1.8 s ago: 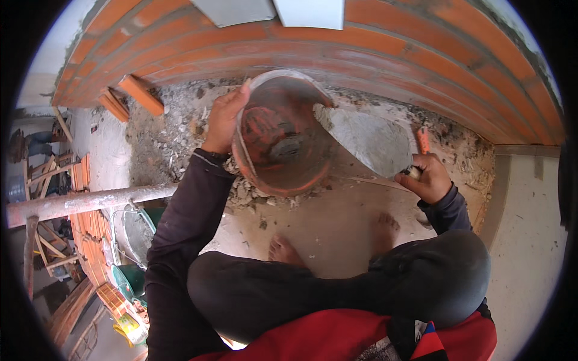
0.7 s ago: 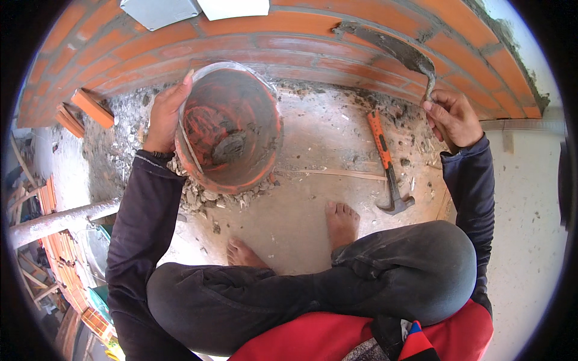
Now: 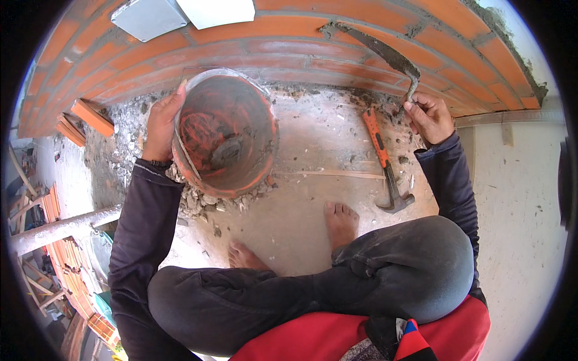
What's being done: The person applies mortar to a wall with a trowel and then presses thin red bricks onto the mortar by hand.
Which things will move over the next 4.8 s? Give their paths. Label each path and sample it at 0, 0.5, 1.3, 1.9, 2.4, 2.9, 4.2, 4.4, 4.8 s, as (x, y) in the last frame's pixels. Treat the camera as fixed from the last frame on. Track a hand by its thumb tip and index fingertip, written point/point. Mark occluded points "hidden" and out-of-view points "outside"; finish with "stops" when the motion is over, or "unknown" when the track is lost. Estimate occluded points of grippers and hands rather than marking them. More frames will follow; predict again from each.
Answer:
orange mortar bucket: (225, 134) (225, 133) (220, 135) (207, 131) (194, 124) hidden (178, 115) stops
steel trowel with wooden handle: (395, 60) (387, 59) (354, 86) (380, 125) (466, 119) (466, 97) (459, 99) stops
left hand: (180, 87)/(199, 90) (179, 88)/(198, 88) (170, 93)/(193, 92) (153, 97)/(181, 97) (136, 98)/(158, 95) unknown
right hand: (406, 103)/(403, 108) (393, 103)/(396, 112) (371, 129)/(379, 129) (370, 169)/(374, 156) (443, 129)/(449, 126) (443, 115)/(455, 114) (437, 131)/(445, 124) (434, 120)/(443, 117) (435, 120)/(444, 118)

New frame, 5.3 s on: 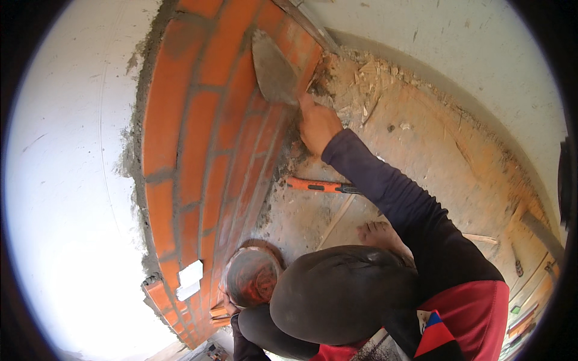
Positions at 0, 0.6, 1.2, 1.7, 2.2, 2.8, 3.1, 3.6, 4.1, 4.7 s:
orange mortar bucket: (253, 276) (254, 276) (254, 276) (256, 278) (258, 280) (266, 277) (270, 281) (273, 315) (278, 328) (275, 327)
steel trowel with wooden handle: (275, 77) (282, 97) (265, 89) (277, 79) (304, 158) (292, 241) (299, 254) (300, 287) (288, 298) (295, 303)
left hand: (218, 292)/(227, 283) (219, 292)/(227, 284) (220, 293)/(227, 285) (222, 295)/(230, 287) (224, 296)/(233, 286) (228, 291)/(236, 281) (238, 296)/(242, 285) (251, 333)/(255, 321) (259, 333)/(261, 323) (257, 328)/(259, 321)
right hand: (306, 121)/(305, 105) (310, 140)/(308, 123) (295, 139)/(292, 119) (303, 127)/(304, 107) (320, 191)/(317, 185) (328, 235)/(322, 228) (326, 239)/(318, 231) (303, 270)/(296, 264) (275, 288)/(271, 282) (287, 297)/(285, 289)

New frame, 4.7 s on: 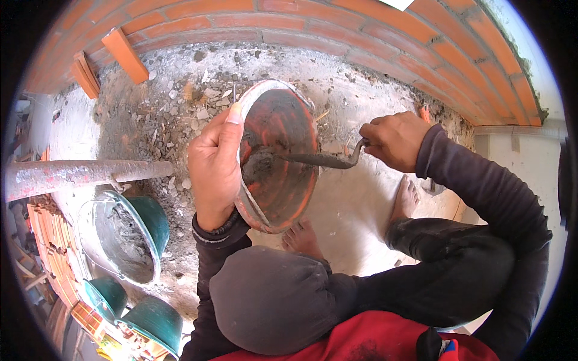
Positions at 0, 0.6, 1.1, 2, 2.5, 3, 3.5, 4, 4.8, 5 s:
orange mortar bucket: (275, 156) (263, 157) (261, 159) (209, 175) (211, 170) (213, 167) (214, 168) (212, 170) (211, 173) (209, 174)
steel trowel with wooden handle: (325, 161) (304, 152) (301, 155) (349, 47) (347, 25) (353, 33) (358, 31) (350, 24) (326, 8) (332, 6)
left hand: (233, 115)/(246, 110) (236, 119)/(245, 127) (221, 116)/(237, 113) (141, 185)/(155, 165) (142, 184)/(156, 165) (145, 179)/(159, 159) (147, 181)/(164, 161) stops
right hand: (373, 148)/(375, 139) (352, 129)/(350, 123) (351, 127)/(346, 120) (369, 87)/(379, 96) (362, 60)/(371, 74) (365, 68)/(375, 79) (352, 65)/(361, 80) (350, 59)/(362, 73) (346, 40)/(364, 52) (349, 39)/(364, 56)

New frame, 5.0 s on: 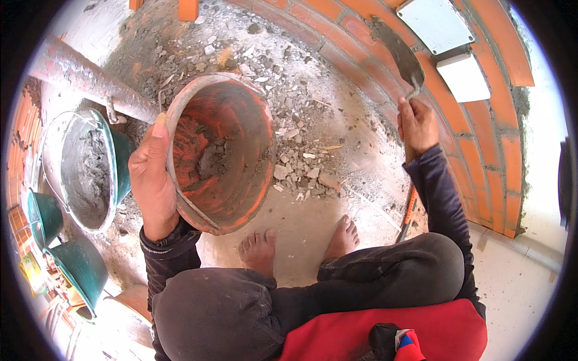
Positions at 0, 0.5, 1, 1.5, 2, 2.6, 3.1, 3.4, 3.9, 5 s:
steel trowel with wooden handle: (406, 63) (404, 61) (401, 58) (392, 68) (408, 81) (368, 52) (408, 94) (375, 113) (306, 179) (324, 93)
left hand: (157, 126)/(179, 115) (155, 129)/(179, 123) (162, 128)/(185, 134) (163, 127)/(187, 132) (156, 125)/(179, 116) (160, 120)/(185, 114) (155, 126)/(177, 118) (147, 121)/(172, 116) (159, 125)/(177, 120) (149, 115)/(172, 111)
right hand: (400, 99)/(403, 119) (403, 94)/(404, 113) (395, 95)/(397, 116) (388, 104)/(391, 121) (402, 114)/(399, 129) (367, 89)/(371, 104) (398, 126)/(394, 141) (378, 154)/(377, 167) (343, 182)/(352, 184) (342, 144)/(345, 141)

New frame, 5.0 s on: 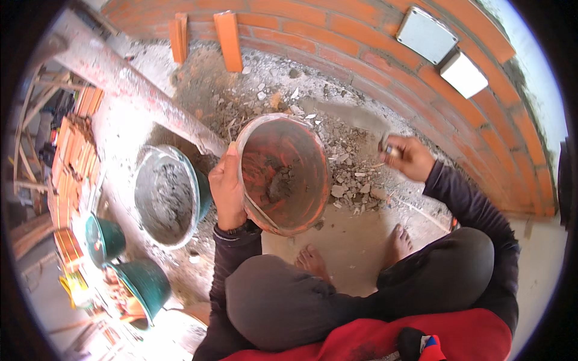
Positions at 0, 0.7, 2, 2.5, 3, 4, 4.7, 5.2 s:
orange mortar bucket: (283, 174) (287, 172) (293, 177) (295, 177) (295, 179) (283, 183) stops
steel trowel with wooden handle: (359, 120) (357, 37) (356, 49) (362, 58) (361, 56) (358, 35) (358, 103) (298, 179)
left hand: (232, 149)/(248, 146) (246, 143)/(260, 144) (252, 155)/(261, 172) (254, 156)/(262, 172) (257, 166)/(268, 174) (242, 169)/(255, 181) (240, 154)/(253, 154) (240, 156)/(255, 151)
right hand: (381, 158)/(383, 155) (372, 67)/(379, 73) (367, 78)/(373, 92) (366, 88)/(373, 97) (362, 89)/(368, 95) (369, 66)/(375, 77) (388, 128)/(391, 120) (332, 156)/(320, 148)

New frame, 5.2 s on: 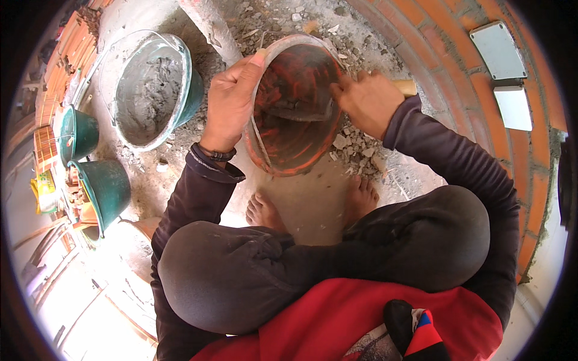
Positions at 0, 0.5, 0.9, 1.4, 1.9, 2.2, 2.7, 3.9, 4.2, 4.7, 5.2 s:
orange mortar bucket: (294, 105) (291, 106) (284, 97) (289, 99) (273, 106) (272, 105) (291, 105) (298, 105) stops
steel trowel with wooden handle: (307, 111) (309, 137) (372, 84) hidden hidden hidden outside outside hidden hidden outside
left hand: (255, 58)/(273, 61) (250, 61)/(268, 66) (230, 56)/(250, 65) (262, 50)/(273, 67) (268, 54)/(271, 84) (265, 55)/(269, 85) (275, 57)/(279, 81) (266, 64)/(271, 88) (254, 69)/(258, 94) (250, 78)/(260, 92) (250, 79)/(264, 89)
right hand: (354, 103)/(344, 90) (364, 123)/(354, 114) (404, 132)/(408, 132) (509, 25)/(517, 35) unknown

